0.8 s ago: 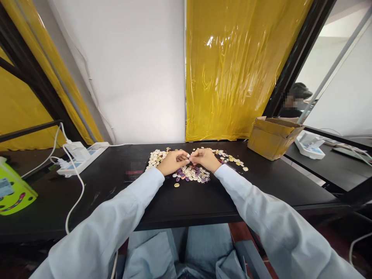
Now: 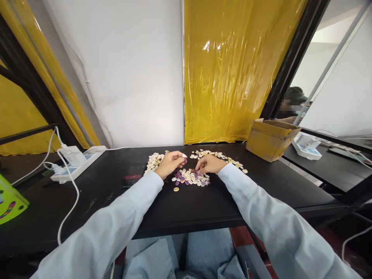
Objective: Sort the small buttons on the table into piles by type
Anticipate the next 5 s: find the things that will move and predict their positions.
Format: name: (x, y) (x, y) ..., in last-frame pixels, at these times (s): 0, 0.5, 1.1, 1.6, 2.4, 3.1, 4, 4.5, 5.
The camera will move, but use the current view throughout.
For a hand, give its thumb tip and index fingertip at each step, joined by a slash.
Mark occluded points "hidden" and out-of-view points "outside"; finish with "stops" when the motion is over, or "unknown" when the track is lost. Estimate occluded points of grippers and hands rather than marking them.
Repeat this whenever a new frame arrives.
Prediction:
small purple button: hidden hidden hidden hidden (195, 171) (189, 158) (189, 158) (189, 160) (176, 160)
left hand: (187, 159)/(186, 159) (189, 162)/(187, 160) (188, 164)/(187, 159) (188, 166)/(187, 160) (188, 167)/(187, 159) (190, 160)/(188, 156) (190, 160)/(187, 156) (190, 161)/(188, 157) (175, 161)/(177, 162)
right hand: (199, 174)/(197, 171) (197, 175)/(196, 173) (196, 173)/(194, 171) (198, 170)/(198, 171) (195, 175)/(197, 172) (190, 158)/(191, 159) (189, 159)/(191, 161) (189, 161)/(191, 162) (201, 171)/(200, 168)

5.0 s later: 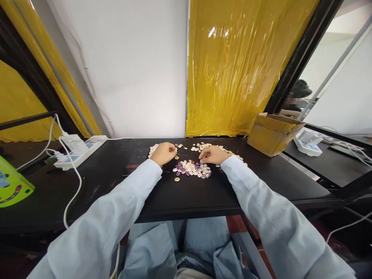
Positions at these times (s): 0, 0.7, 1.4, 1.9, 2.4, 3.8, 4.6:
small purple button: hidden hidden (182, 162) (190, 151) (190, 150) hidden hidden
small purple button: hidden hidden hidden hidden hidden (198, 163) (189, 150)
left hand: (176, 153)/(177, 154) (182, 164)/(181, 160) (183, 163)/(178, 161) (190, 151)/(189, 148) (192, 152)/(190, 149) (179, 164)/(181, 163) (188, 154)/(185, 152)
right hand: (201, 163)/(200, 160) (201, 157)/(199, 157) (199, 150)/(195, 148) (191, 153)/(191, 150) (190, 151)/(191, 150) (197, 164)/(198, 163) (190, 148)/(192, 147)

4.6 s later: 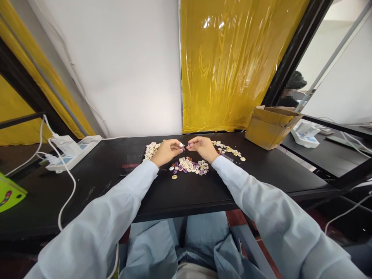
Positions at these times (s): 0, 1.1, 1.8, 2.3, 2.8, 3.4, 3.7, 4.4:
small purple button: (186, 147) (187, 147) (175, 147) hidden hidden hidden hidden hidden
left hand: (185, 151)/(182, 149) (189, 150)/(186, 144) (177, 148)/(177, 148) (186, 153)/(186, 151) (186, 153)/(188, 150) (181, 153)/(182, 152) (174, 157)/(175, 158) (179, 166)/(179, 163)
right hand: (187, 145)/(189, 144) (188, 151)/(190, 153) (192, 152)/(192, 151) (187, 154)/(186, 150) (189, 151)/(188, 153) (190, 152)/(192, 153) (194, 164)/(193, 162) (194, 159)/(195, 158)

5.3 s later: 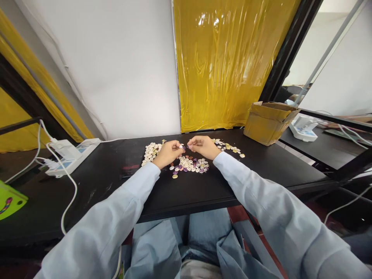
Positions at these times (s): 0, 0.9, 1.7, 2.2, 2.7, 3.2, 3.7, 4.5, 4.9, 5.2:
small purple button: (189, 146) (186, 146) (186, 146) (187, 147) (186, 146) (176, 149) hidden hidden hidden hidden
left hand: (185, 151)/(182, 151) (188, 148)/(187, 147) (188, 146)/(187, 145) (189, 148)/(186, 145) (189, 148)/(186, 144) (178, 150)/(178, 148) (171, 151)/(171, 151) (176, 165)/(176, 162) stops
right hand: (190, 149)/(188, 146) (188, 146)/(187, 145) (187, 146)/(189, 144) (186, 148)/(187, 146) (186, 148)/(188, 146) (188, 147)/(192, 149) (192, 157)/(190, 156) (190, 157)/(189, 157) (193, 160)/(193, 159) (192, 161)/(191, 159)

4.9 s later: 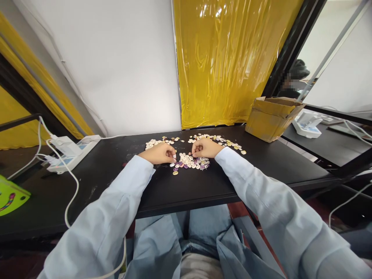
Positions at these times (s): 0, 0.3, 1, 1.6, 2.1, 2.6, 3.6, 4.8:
small dark button: hidden hidden (189, 158) (187, 142) (188, 142) (178, 141) hidden hidden
left hand: (177, 163)/(175, 160) (178, 162)/(177, 159) (185, 152)/(183, 151) (188, 142)/(187, 140) (190, 142)/(187, 140) (181, 142)/(180, 142) (182, 158)/(182, 156) (179, 159)/(181, 157)
right hand: (193, 156)/(193, 156) (192, 158)/(191, 156) (190, 159)/(189, 158) (190, 143)/(187, 141) (189, 143)/(189, 142) (189, 145)/(190, 139) (191, 159)/(192, 158) (196, 150)/(195, 149)

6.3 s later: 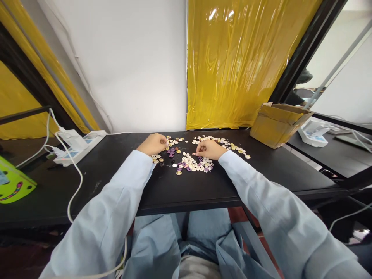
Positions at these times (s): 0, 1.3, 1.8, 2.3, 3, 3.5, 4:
small dark purple button: (197, 154) (192, 145) (193, 145) (192, 145) (191, 148) (178, 148) hidden
left hand: (169, 145)/(167, 147) (192, 148)/(193, 146) (192, 151)/(191, 142) (193, 150)/(191, 145) (191, 153)/(191, 148) (178, 149)/(181, 149) (187, 162)/(186, 160)
right hand: (196, 155)/(197, 155) (193, 146)/(193, 143) (193, 147)/(194, 145) (193, 147)/(193, 146) (192, 151)/(191, 149) (195, 151)/(193, 149) (197, 151)/(196, 152)

